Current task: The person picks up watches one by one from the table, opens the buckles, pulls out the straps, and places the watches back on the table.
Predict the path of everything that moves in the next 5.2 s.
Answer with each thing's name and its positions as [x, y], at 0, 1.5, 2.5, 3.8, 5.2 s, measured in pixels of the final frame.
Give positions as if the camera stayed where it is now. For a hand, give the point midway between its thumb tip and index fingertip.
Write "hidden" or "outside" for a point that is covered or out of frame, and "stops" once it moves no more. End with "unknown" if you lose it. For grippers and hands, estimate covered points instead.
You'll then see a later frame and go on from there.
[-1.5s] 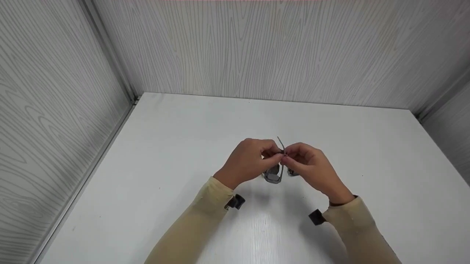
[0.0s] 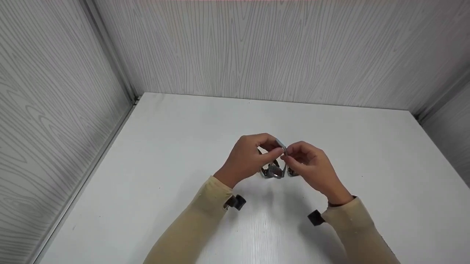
gray strap watch: [278, 170] [279, 174] [281, 176] [267, 171] [246, 169]
left hand: [280, 147] [280, 145] [278, 146] [260, 147] [241, 149]
right hand: [281, 153] [279, 151] [284, 153] [278, 146] [278, 141]

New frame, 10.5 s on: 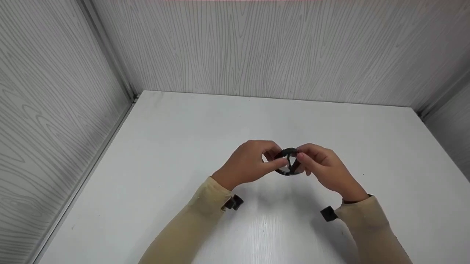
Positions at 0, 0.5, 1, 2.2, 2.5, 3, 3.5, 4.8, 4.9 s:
black round-faced watch: [287, 163] [286, 165] [286, 173] stops
right hand: [292, 154] [288, 154] [285, 158] [282, 151] [282, 149] [283, 149] [284, 148] [281, 152] [281, 151]

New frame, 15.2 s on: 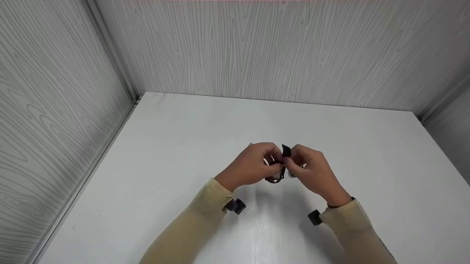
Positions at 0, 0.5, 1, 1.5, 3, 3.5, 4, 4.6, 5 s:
left hand: [278, 161] [278, 161] [278, 162] [277, 163] [282, 150] [281, 150] [280, 147] [281, 153] [281, 154]

